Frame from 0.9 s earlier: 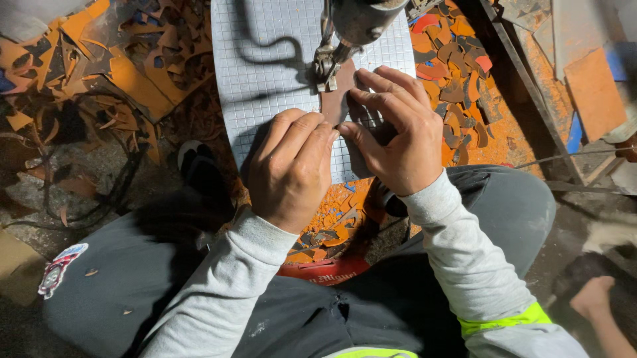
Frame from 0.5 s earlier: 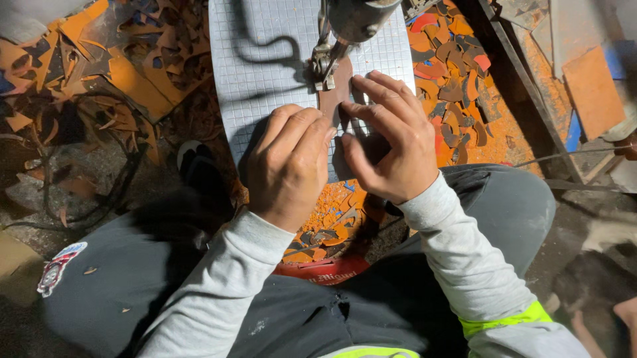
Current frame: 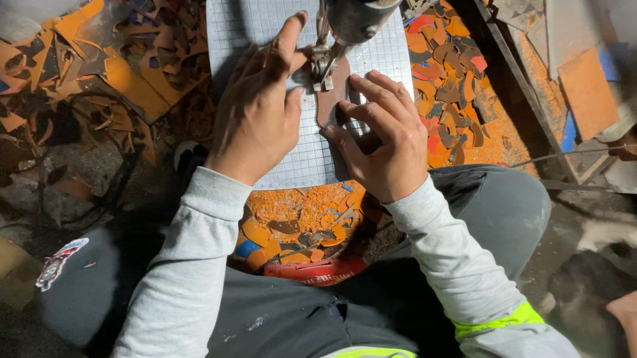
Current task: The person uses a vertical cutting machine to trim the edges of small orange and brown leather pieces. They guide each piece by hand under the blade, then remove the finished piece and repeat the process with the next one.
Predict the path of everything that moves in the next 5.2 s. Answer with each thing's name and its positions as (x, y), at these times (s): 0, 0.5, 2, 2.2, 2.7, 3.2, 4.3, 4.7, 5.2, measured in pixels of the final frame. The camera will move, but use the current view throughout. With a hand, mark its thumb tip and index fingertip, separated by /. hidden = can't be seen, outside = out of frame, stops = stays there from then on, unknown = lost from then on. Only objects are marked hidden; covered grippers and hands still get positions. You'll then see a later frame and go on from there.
curved brown leather piece: (334, 85) (334, 82) (332, 73) (330, 71) (328, 67) (324, 63) (316, 53) (312, 50) (307, 48)
left hand: (296, 86)/(288, 23) (287, 86)/(287, 30) (277, 87)/(296, 61) (278, 87)/(295, 62) (278, 85)/(293, 59) (277, 82)/(292, 58) (277, 80)/(288, 58) (273, 80)/(286, 59) (273, 82)/(285, 60)
right hand: (331, 131)/(346, 109) (333, 128)/(345, 105) (335, 115)/(346, 87) (335, 113)/(346, 91) (339, 108)/(347, 84) (341, 103)/(348, 81) (344, 92)/(351, 74) (347, 89)/(356, 76) (347, 86)/(358, 75)

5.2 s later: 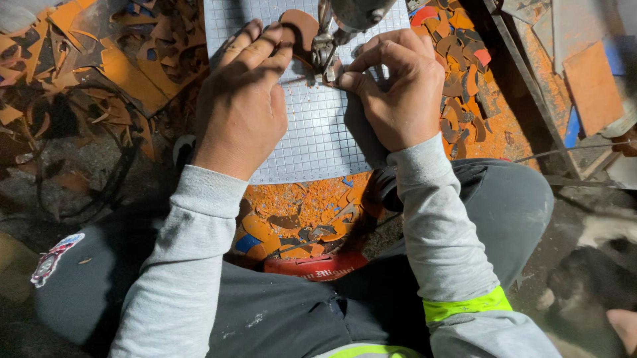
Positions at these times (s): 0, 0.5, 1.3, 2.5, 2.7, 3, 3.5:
curved brown leather piece: (306, 41) (304, 39) (302, 38) (382, 56) (423, 41) (424, 87) hidden
left hand: (271, 76)/(283, 53) (273, 75)/(282, 55) (275, 81)/(283, 49) (140, 93)/(124, 86) (199, 126)/(189, 121) (286, 200)/(275, 196) (299, 202)/(292, 200)
right hand: (347, 80)/(358, 69) (350, 75)/(361, 64) (342, 82)/(347, 61) (400, 76)/(416, 73) (431, 74)/(436, 77) (434, 85)/(430, 90) (284, 215)/(280, 201)

